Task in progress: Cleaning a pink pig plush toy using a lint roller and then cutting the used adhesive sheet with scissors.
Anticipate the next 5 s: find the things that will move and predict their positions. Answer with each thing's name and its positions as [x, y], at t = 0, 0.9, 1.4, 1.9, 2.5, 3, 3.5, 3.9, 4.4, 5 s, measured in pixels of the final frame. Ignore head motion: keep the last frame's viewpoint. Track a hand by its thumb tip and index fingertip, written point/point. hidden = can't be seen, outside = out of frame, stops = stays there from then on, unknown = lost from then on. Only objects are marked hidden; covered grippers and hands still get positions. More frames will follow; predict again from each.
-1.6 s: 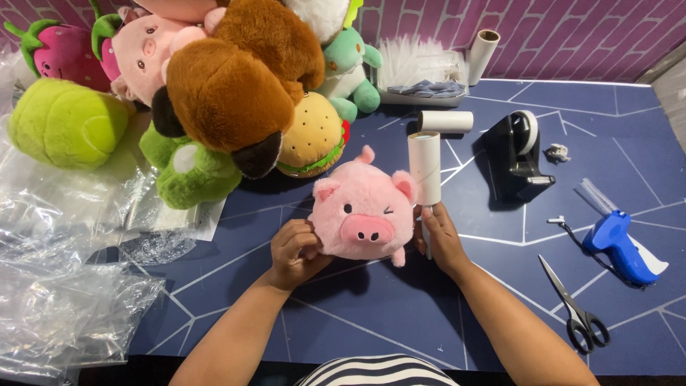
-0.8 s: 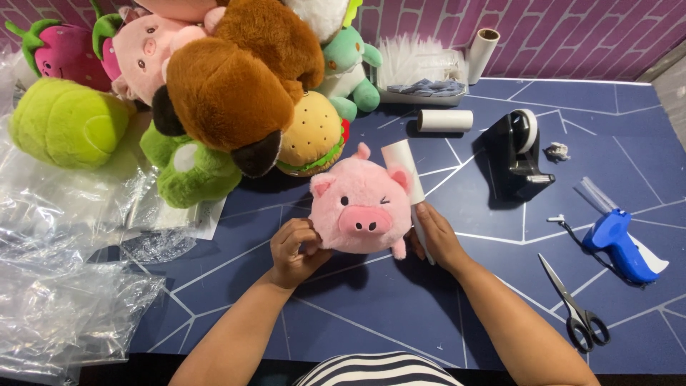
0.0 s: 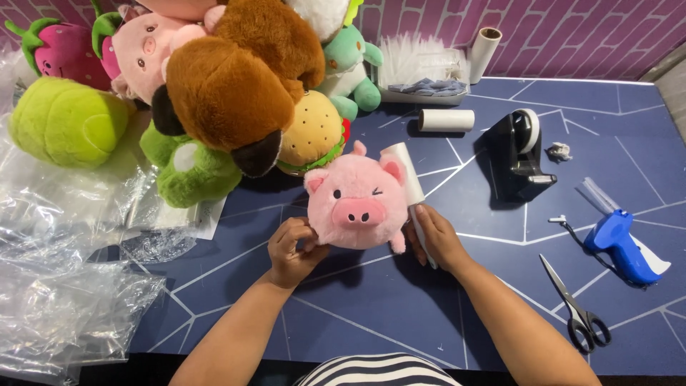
winking pink pig plush: [357, 203] [359, 202] [372, 206] [363, 203] [378, 218] [362, 213] [361, 212] [355, 206] stops
white lint roller with handle: [406, 186] [435, 179] [422, 182] [425, 183] [456, 181] [414, 223] [424, 231] [392, 262] [395, 237] [391, 239]
left hand: [326, 231]/[313, 244] [330, 232]/[314, 244] [325, 262]/[325, 234] [361, 255]/[320, 183] [368, 250]/[339, 178] [335, 225]/[327, 189] [337, 227]/[327, 185] [327, 218]/[323, 187] [340, 216]/[313, 181] [335, 220]/[309, 180]
right hand: [421, 201]/[408, 232] [445, 208]/[419, 220] [432, 210]/[411, 214] [438, 214]/[417, 205] [458, 214]/[433, 211] [438, 229]/[432, 216] [465, 229]/[444, 239] [428, 243]/[428, 246] [431, 234]/[426, 235] [427, 236]/[423, 237]

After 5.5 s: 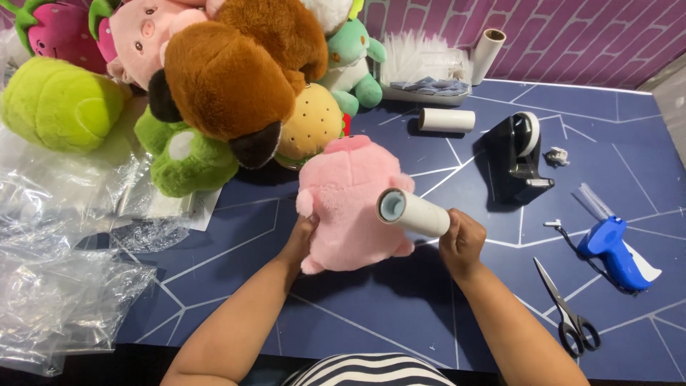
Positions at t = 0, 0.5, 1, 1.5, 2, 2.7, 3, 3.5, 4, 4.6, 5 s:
white lint roller with handle: [419, 216] [403, 259] [391, 267] [384, 257] [403, 233] [392, 244] [390, 253] [376, 264] [395, 245] [393, 249] [383, 265]
left hand: [323, 209]/[317, 177] [332, 214]/[330, 184] [320, 217]/[314, 186] [338, 237]/[306, 177] [347, 239]/[313, 178] [341, 238]/[306, 174] [338, 238]/[307, 175] [329, 233]/[304, 173] [346, 242]/[312, 174] [353, 248]/[317, 174] [342, 241]/[309, 173]
right hand: [459, 218]/[444, 232] [440, 238]/[423, 242] [427, 249]/[420, 247] [421, 243]/[420, 245] [441, 227]/[428, 232] [428, 231]/[420, 237] [428, 239]/[419, 241] [409, 246]/[410, 247] [430, 230]/[420, 239] [429, 236]/[420, 239] [420, 244]/[413, 246]

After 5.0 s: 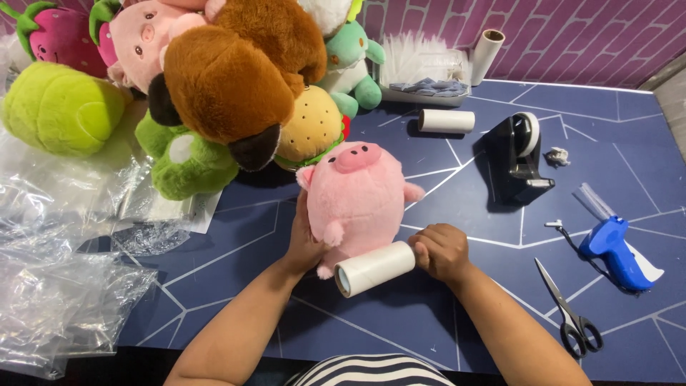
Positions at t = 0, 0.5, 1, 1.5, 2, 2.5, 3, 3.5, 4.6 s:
white lint roller with handle: [383, 266] [377, 265] [397, 237] [406, 232] [383, 263] [390, 254] [414, 230] [395, 262] [418, 224]
left hand: [341, 242]/[309, 174] [338, 240]/[307, 174] [338, 244]/[308, 175] [339, 242]/[308, 174] [335, 236]/[304, 169] [336, 245]/[309, 175] [358, 251]/[324, 177] [348, 247]/[318, 172] [356, 252]/[325, 177]
right hand: [420, 245]/[413, 247] [406, 244]/[408, 249] [430, 220]/[422, 239] [445, 222]/[428, 236] [417, 240]/[413, 247] [423, 227]/[415, 241] [452, 222]/[434, 235] [427, 234]/[414, 243] [455, 219]/[440, 234]

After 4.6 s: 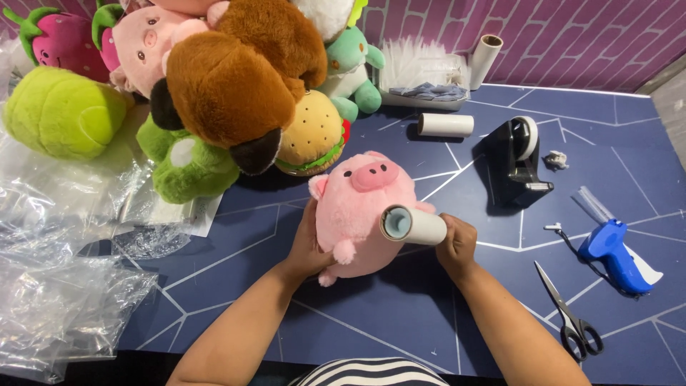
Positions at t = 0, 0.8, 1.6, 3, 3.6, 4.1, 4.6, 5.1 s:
white lint roller with handle: [418, 227] [420, 229] [417, 247] [381, 274] [397, 255] [419, 236] [382, 268] [414, 221]
left hand: [356, 255]/[325, 180] [357, 263]/[328, 185] [351, 253]/[324, 180] [343, 248]/[315, 172] [349, 253]/[319, 178] [353, 254]/[321, 178] [337, 243]/[310, 174] [333, 246]/[310, 178]
right hand: [454, 222]/[439, 237] [456, 225]/[437, 237] [448, 228]/[427, 242] [409, 248]/[411, 254] [430, 230]/[418, 242] [456, 227]/[435, 242] [411, 239]/[413, 250] [446, 216]/[434, 234]

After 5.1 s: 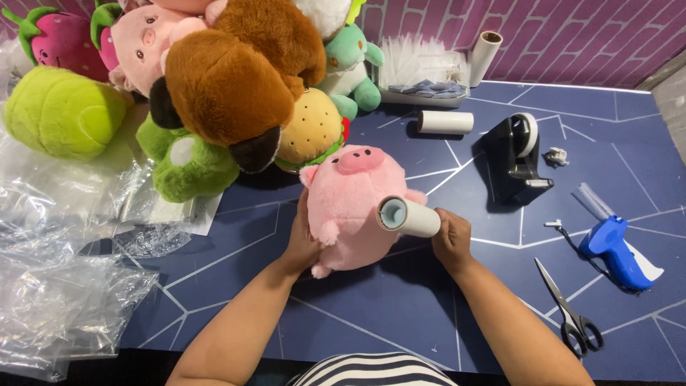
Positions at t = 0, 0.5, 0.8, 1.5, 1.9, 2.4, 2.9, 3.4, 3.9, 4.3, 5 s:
white lint roller with handle: [414, 219] [383, 271] [406, 235] [402, 239] [379, 262] [403, 234] [376, 271] [401, 248] [406, 252] [416, 228] [410, 249]
left hand: [333, 244]/[310, 176] [319, 228]/[311, 163] [339, 241]/[309, 182] [345, 240]/[306, 178] [336, 232]/[302, 179] [341, 241]/[309, 178] [332, 234]/[304, 170] [314, 236]/[311, 180] [332, 243]/[310, 164] [355, 257]/[317, 182] [356, 257]/[327, 198]
right hand: [446, 214]/[434, 232] [410, 240]/[408, 250] [444, 225]/[425, 233] [439, 233]/[425, 234] [410, 243]/[412, 244] [440, 223]/[424, 233] [404, 245]/[406, 248] [430, 222]/[418, 238] [437, 229]/[421, 244] [451, 220]/[438, 238] [443, 227]/[422, 237]

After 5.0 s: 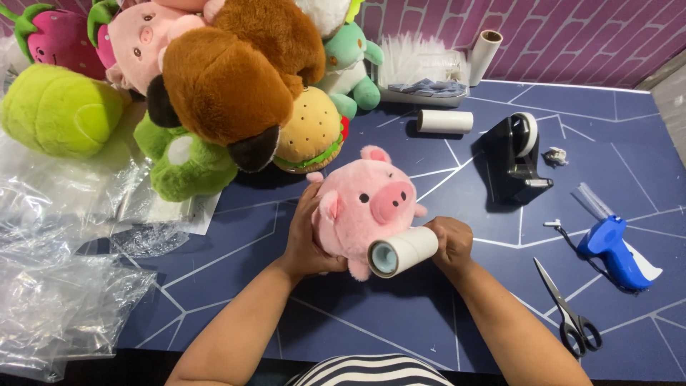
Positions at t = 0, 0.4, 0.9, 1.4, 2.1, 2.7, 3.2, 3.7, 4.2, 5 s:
winking pink pig plush: [366, 211] [366, 211] [363, 208] [363, 208] [362, 206] [358, 202] [356, 201] [357, 201] [354, 197] [354, 195]
white lint roller with handle: [408, 249] [420, 239] [403, 253] [415, 227] [400, 249] [419, 194] [418, 211] [431, 185] [384, 248] [387, 245]
left hand: [354, 257]/[325, 198] [354, 254]/[325, 197] [355, 254]/[324, 194] [355, 252]/[322, 194] [352, 250]/[321, 192] [352, 246]/[318, 188] [352, 246]/[317, 187] [354, 245]/[319, 187] [349, 243]/[311, 185] [349, 243]/[310, 184]
right hand: [441, 226]/[420, 237] [456, 225]/[430, 232] [433, 226]/[418, 242] [445, 220]/[430, 235] [435, 230]/[416, 239] [436, 213]/[413, 239] [438, 220]/[422, 240] [446, 205]/[421, 230] [415, 238]/[409, 251] [416, 237]/[412, 253]

